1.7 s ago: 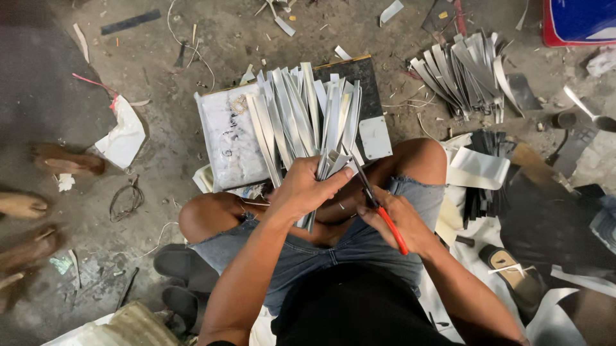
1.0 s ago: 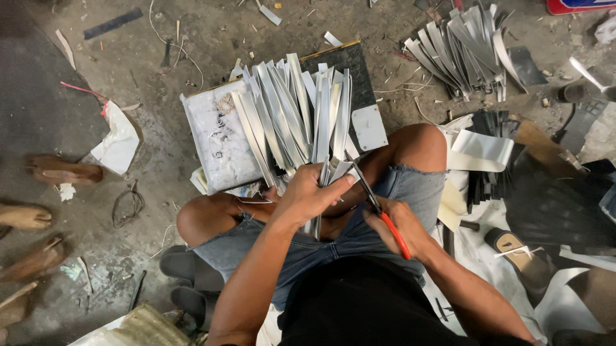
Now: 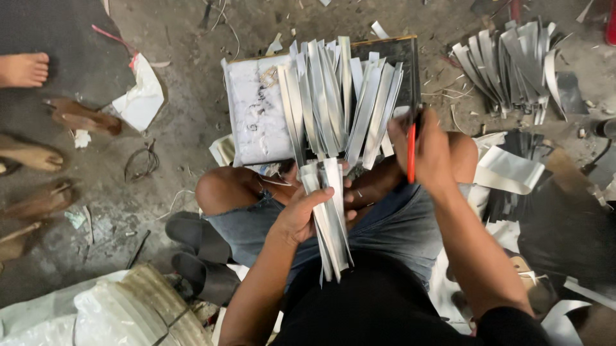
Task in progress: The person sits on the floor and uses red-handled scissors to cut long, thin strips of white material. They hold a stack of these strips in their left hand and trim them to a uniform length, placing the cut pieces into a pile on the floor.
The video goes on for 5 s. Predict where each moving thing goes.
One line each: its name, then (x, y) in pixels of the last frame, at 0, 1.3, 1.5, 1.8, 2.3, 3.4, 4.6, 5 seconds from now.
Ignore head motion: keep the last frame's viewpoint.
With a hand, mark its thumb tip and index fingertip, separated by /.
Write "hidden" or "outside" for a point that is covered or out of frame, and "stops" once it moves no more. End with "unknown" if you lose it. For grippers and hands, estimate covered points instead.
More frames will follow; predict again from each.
red-handled scissors: (413, 135) (396, 211) (402, 216) (412, 229) (409, 203) (419, 188) (390, 214) (393, 217)
bundle of white strips: (325, 216) (340, 197) (347, 196) (354, 205) (358, 207) (353, 199) (331, 202) (331, 203)
left hand: (333, 189)/(342, 168) (370, 187)/(365, 181) (376, 190)/(371, 187) (387, 200)/(382, 197) (377, 186)/(374, 178) (371, 197)/(370, 179) (360, 187)/(362, 181) (361, 192)/(362, 184)
right hand: (391, 126)/(406, 121) (382, 215)/(384, 205) (388, 219)/(395, 221) (399, 230)/(403, 230) (378, 204)/(391, 192) (384, 189)/(395, 180) (376, 217)/(379, 212) (379, 223)/(387, 226)

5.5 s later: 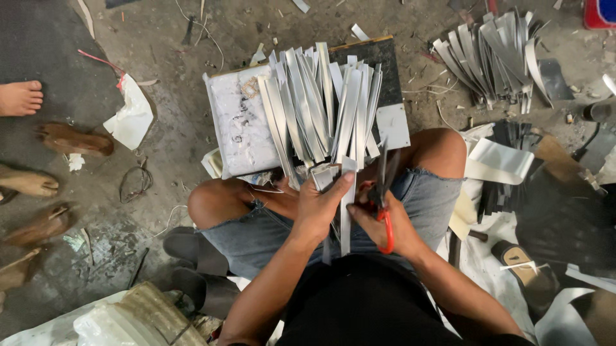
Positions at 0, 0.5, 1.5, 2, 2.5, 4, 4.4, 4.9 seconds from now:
red-handled scissors: (382, 204) (390, 163) (377, 210) (374, 202) (402, 141) (379, 203) (398, 135) (395, 185)
bundle of white strips: (327, 204) (324, 211) (321, 206) (330, 202) (323, 208) (328, 206) (320, 216) (339, 205)
left hand: (347, 176)/(348, 169) (328, 188)/(335, 172) (345, 194)/(343, 184) (347, 176)/(344, 166) (323, 183)/(330, 165) (343, 183)/(347, 179) (319, 173)/(334, 171) (346, 185)/(351, 172)
right hand: (353, 211)/(363, 200) (367, 160)/(376, 156) (363, 216)/(370, 213) (345, 210)/(353, 194) (375, 147)/(387, 143) (358, 212)/(367, 205) (365, 147)/(381, 137) (368, 191)/(370, 182)

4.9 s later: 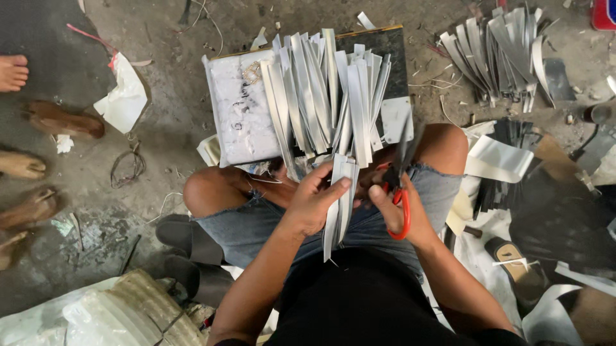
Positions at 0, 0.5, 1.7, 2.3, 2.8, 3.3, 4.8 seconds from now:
red-handled scissors: (398, 183) (407, 169) (380, 203) (405, 106) (383, 189) (382, 181) (354, 201)
bundle of white strips: (340, 202) (335, 202) (328, 198) (323, 215) (332, 200) (331, 203) (291, 202)
left hand: (348, 181)/(353, 168) (340, 179)/(343, 169) (345, 177)/(347, 175) (321, 176)/(334, 172) (339, 182)/(343, 168) (351, 187)/(355, 179) (319, 172)/(323, 171)
right hand: (370, 188)/(372, 179) (369, 176)/(380, 170) (364, 207)/(372, 207) (382, 116)/(398, 107) (357, 196)/(362, 186) (360, 188)/(369, 180) (335, 207)/(343, 199)

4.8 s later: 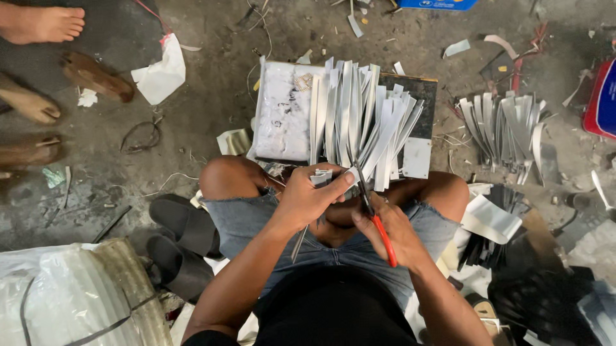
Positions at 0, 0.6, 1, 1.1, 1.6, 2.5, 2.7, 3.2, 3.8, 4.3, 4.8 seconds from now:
red-handled scissors: (372, 213) (383, 230) (397, 230) (398, 222) (438, 151) (382, 223) (381, 225) (386, 224) (385, 231) (390, 217) (426, 153)
bundle of white strips: (316, 200) (327, 210) (347, 226) (348, 228) (301, 222) (338, 206) (336, 206) (335, 198) (335, 204) (346, 206) (327, 221)
left hand: (351, 177)/(351, 179) (366, 191)/(364, 195) (374, 203)/(378, 203) (376, 202)/(380, 202) (301, 171)/(321, 180) (349, 188)/(355, 181) (349, 185)/(354, 177) (366, 185)/(366, 188) (368, 198)/(364, 200) (364, 184)/(366, 181) (330, 174)/(350, 178)
right hand: (355, 215)/(361, 210) (367, 229)/(375, 233) (370, 233)/(373, 230) (368, 224)/(373, 217) (414, 148)/(423, 146) (366, 220)/(373, 226) (365, 224)/(372, 231) (369, 225)/(375, 223) (370, 233)/(375, 233) (356, 218)/(370, 209) (401, 153)/(413, 154)

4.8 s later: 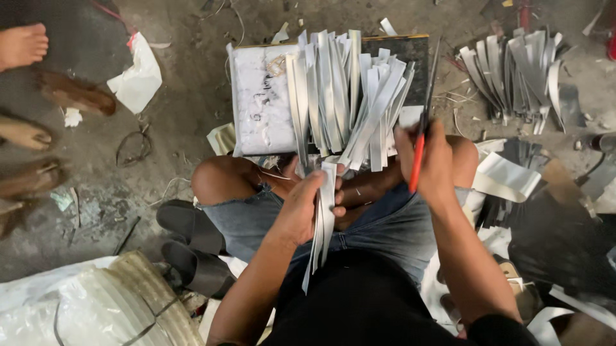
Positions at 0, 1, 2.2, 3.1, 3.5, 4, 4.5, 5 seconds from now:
red-handled scissors: (422, 133) (386, 220) (394, 186) (380, 207) (382, 211) (381, 206) (393, 178) (384, 202)
bundle of white strips: (322, 219) (326, 212) (324, 193) (322, 209) (323, 210) (335, 202) (334, 211) (343, 165)
left hand: (320, 169)/(343, 170) (360, 194)/(357, 194) (326, 157)/(337, 156) (355, 178)/(356, 179) (356, 180)/(357, 182) (348, 170)/(353, 171) (330, 180)/(343, 174) (336, 175)/(342, 163)
right hand: (394, 136)/(408, 135) (372, 228)/(383, 220) (361, 186)/(373, 177) (365, 215)/(375, 194) (366, 219)/(375, 193) (364, 215)/(367, 201) (361, 176)/(376, 171) (365, 200)/(373, 197)

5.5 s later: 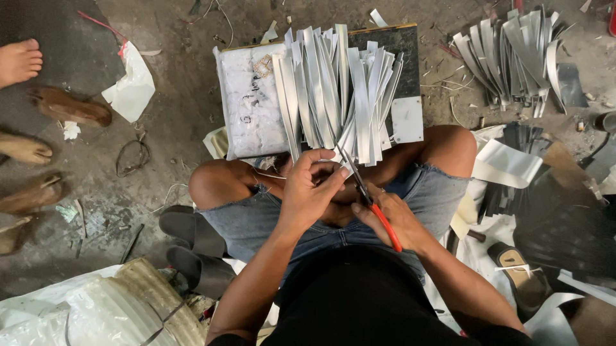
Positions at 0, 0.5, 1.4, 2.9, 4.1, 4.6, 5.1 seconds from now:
red-handled scissors: (371, 202) (370, 205) (405, 133) (374, 202) (402, 203) (384, 203) (382, 200)
long white strip: (286, 108) (286, 108) (283, 101) (338, 165) (362, 101) (359, 116) (360, 114)
left hand: (345, 172)/(336, 156) (345, 174)/(336, 157) (300, 105)/(283, 88) (345, 172)/(346, 169) (368, 95)/(359, 97) (349, 159)/(354, 158) (361, 172)/(361, 175)
right hand: (354, 207)/(359, 195) (354, 210)/(356, 202) (377, 138)/(393, 135) (359, 209)/(365, 205) (384, 203)/(388, 207) (369, 209)/(375, 206) (367, 207)/(372, 189)

